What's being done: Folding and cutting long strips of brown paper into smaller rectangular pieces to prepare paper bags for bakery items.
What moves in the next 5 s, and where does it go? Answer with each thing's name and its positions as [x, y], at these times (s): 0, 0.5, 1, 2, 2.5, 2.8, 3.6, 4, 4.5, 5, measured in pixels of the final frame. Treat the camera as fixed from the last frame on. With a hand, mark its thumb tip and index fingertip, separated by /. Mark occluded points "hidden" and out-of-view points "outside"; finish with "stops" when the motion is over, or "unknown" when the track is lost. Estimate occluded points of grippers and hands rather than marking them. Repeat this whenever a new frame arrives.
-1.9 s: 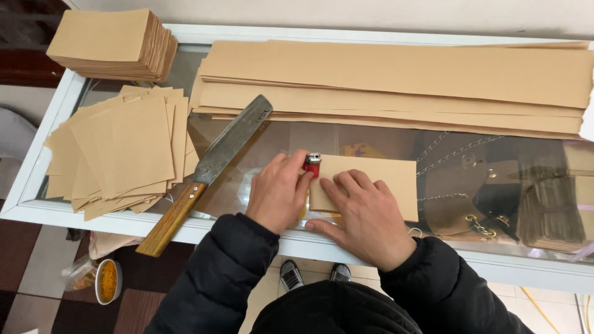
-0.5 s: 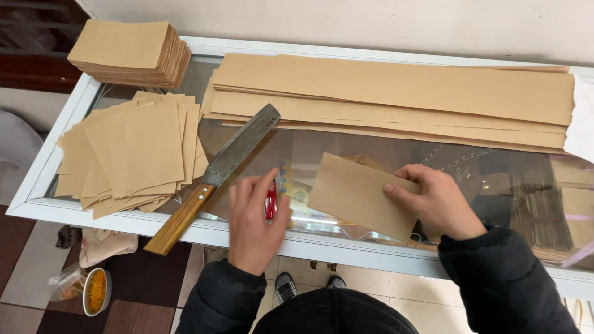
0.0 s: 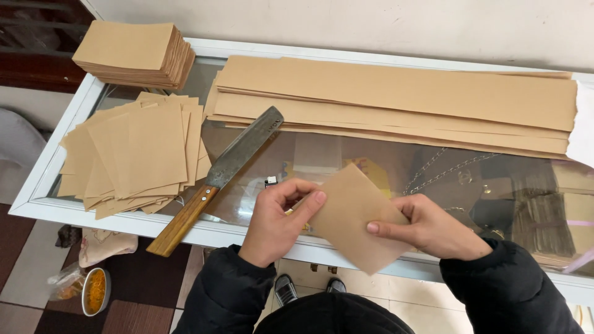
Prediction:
cleaver with wooden handle: [220, 176] [222, 175] [264, 190] [268, 198] [286, 194] [312, 187] [274, 199] [310, 195] [282, 202] [310, 199]
small folded brown paper: [358, 219] [389, 204] [411, 194] [412, 195] [390, 195] [371, 203] [401, 205] [369, 213] [396, 213] [369, 219]
left hand: [324, 195]/[325, 192] [224, 201]/[194, 179] [258, 219]/[240, 190] [261, 223]/[245, 200] [280, 220]/[263, 195] [307, 207]/[290, 186] [264, 221]/[248, 199] [310, 215]/[292, 193] [274, 226]/[258, 198] [310, 219]/[294, 194]
right hand: [361, 234]/[370, 238] [397, 201]/[391, 213] [417, 193]/[410, 202] [420, 193]/[413, 202] [399, 197]/[396, 205] [377, 204]/[373, 214] [408, 207]/[404, 216] [376, 213]/[370, 224] [402, 214]/[398, 223] [375, 221]/[372, 232]

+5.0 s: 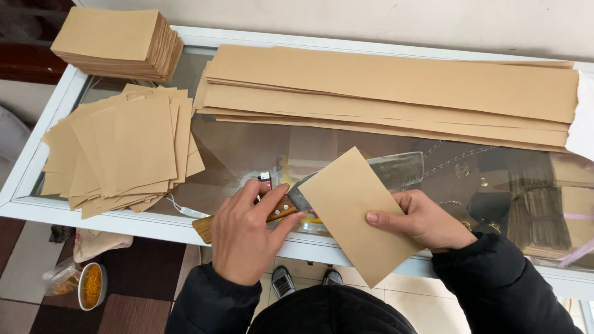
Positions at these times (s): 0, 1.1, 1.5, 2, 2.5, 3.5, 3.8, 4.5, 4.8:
cleaver with wooden handle: [302, 195] [300, 197] [276, 198] [232, 185] [214, 182] [208, 182] [195, 179] [276, 148] [276, 148]
small folded brown paper: [362, 215] [365, 226] [375, 229] [371, 237] [334, 186] [118, 140] stops
long brown paper strip: [390, 81] [390, 81] [390, 81] [390, 81] [390, 81] [390, 81] [390, 81] [391, 79] [378, 132]
left hand: [302, 216]/[285, 190] [297, 221]/[281, 193] [269, 221]/[252, 193] [229, 216]/[206, 187] [214, 205]/[190, 184] [112, 179]/[89, 157] [202, 199]/[193, 179] [264, 207]/[261, 184] [311, 191]/[290, 167]
right hand: [368, 217]/[365, 227] [374, 228]/[368, 234] [384, 230]/[382, 237] [378, 235]/[376, 242] [345, 182]/[333, 197] [306, 152]/[299, 149] [347, 104]/[349, 80] [359, 89]/[366, 99] [349, 150]/[344, 143]

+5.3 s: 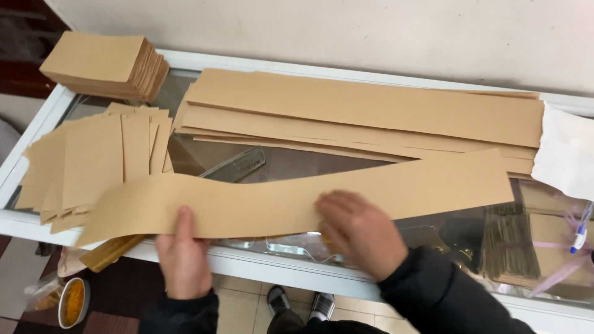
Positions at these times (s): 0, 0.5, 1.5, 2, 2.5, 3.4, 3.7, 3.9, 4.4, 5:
long brown paper strip: [302, 204] [260, 207] [325, 225] [322, 226] [321, 226] [356, 225] [362, 227] [362, 227] [390, 235] [398, 235]
left hand: [185, 209]/[184, 204] [149, 184]/[140, 169] [374, 257]/[384, 215] [389, 253]/[388, 214] [390, 252]/[389, 213] [351, 237]/[347, 197] [302, 228]/[300, 190] [298, 228]/[294, 191] [300, 234]/[304, 200] [305, 240]/[305, 203]
right hand: [320, 225]/[315, 204] [417, 221]/[465, 203] [435, 237]/[422, 245] [430, 239]/[426, 247] [431, 238]/[429, 252] [463, 239]/[465, 253] [469, 239]/[476, 256] [468, 239]/[474, 255] [493, 241]/[496, 257] [498, 242]/[496, 254]

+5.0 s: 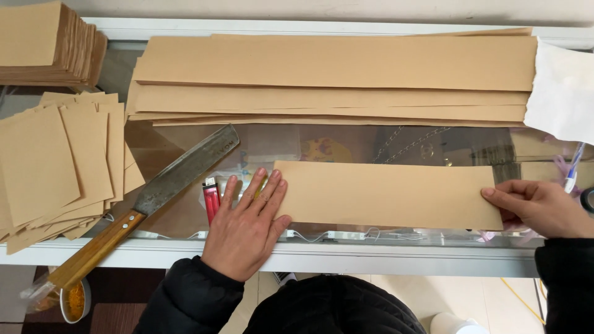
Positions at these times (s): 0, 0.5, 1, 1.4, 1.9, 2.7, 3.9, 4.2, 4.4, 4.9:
red lighter: [212, 199] [212, 199] [207, 199] [233, 188] [262, 170] [261, 179] [208, 219] [202, 228] [196, 237] [196, 237]
long brown paper strip: [386, 195] [378, 194] [372, 194] [375, 195] [377, 191] [379, 194] [382, 199] [393, 217] [364, 217] [379, 206]
left hand: [290, 220]/[285, 180] [290, 220]/[283, 180] [223, 211]/[201, 187] [238, 202]/[235, 185] [266, 182]/[266, 170] [264, 186]/[265, 174] [227, 213]/[216, 185] [266, 205]/[248, 172] [286, 196]/[270, 164] [280, 154]/[285, 157]
right hand: [486, 191]/[484, 203] [310, 202]/[309, 183] [278, 213]/[280, 185] [276, 213]/[279, 188] [280, 219]/[278, 190] [279, 217]/[280, 189] [337, 200]/[351, 159] [350, 192]/[358, 188] [356, 183]/[358, 179] [362, 157]/[364, 161]

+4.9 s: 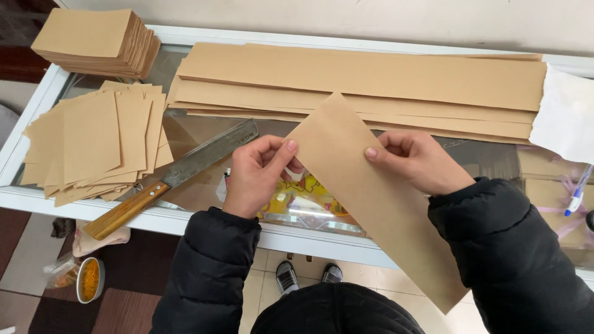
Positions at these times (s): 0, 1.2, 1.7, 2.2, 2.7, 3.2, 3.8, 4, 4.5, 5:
cleaver with wooden handle: [175, 175] [172, 179] [219, 183] [248, 175] [267, 171] [231, 180] [255, 173] [228, 181] [266, 173] [242, 180]
long brown paper strip: [379, 199] [386, 215] [393, 215] [369, 215] [364, 219] [390, 211] [371, 215] [387, 214] [362, 220] [380, 217]
left hand: [293, 143]/[297, 148] [169, 201]/[154, 165] [218, 205]/[204, 179] [253, 197]/[233, 170] [269, 191]/[252, 167] [233, 202]/[214, 175] [256, 195]/[237, 169] [230, 203]/[211, 177] [273, 193]/[253, 168] [245, 204]/[225, 178]
right hand: [367, 155]/[369, 160] [362, 160]/[359, 172] [371, 159]/[369, 170] [342, 167]/[342, 177] [328, 179]/[340, 186] [365, 165]/[364, 176] [346, 174]/[344, 185] [364, 171]/[363, 182] [333, 181]/[333, 194] [355, 175]/[355, 188]

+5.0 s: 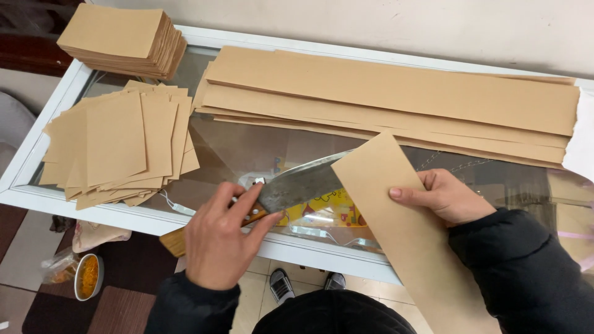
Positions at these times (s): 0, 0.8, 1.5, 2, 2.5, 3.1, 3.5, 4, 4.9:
cleaver with wooden handle: [278, 193] [279, 194] [278, 191] [288, 194] [224, 174] [210, 171] stops
long brown paper strip: [416, 237] [420, 241] [413, 247] [403, 242] [415, 226] [394, 185] [387, 193] [329, 181] [362, 197]
left hand: [278, 217]/[258, 188] [278, 217]/[259, 190] [278, 214]/[260, 187] [289, 214]/[271, 187] [228, 196]/[204, 175] [259, 183]/[235, 158] [323, 175]/[324, 191] [252, 176]/[255, 178] [413, 236]/[396, 196]
right hand: [390, 192]/[387, 204] [392, 200]/[387, 208] [382, 210]/[378, 218] [368, 208]/[365, 216] [368, 194]/[379, 189] [376, 148]/[365, 144] [386, 163]/[377, 164] [433, 203]/[439, 218] [410, 185]/[402, 212]

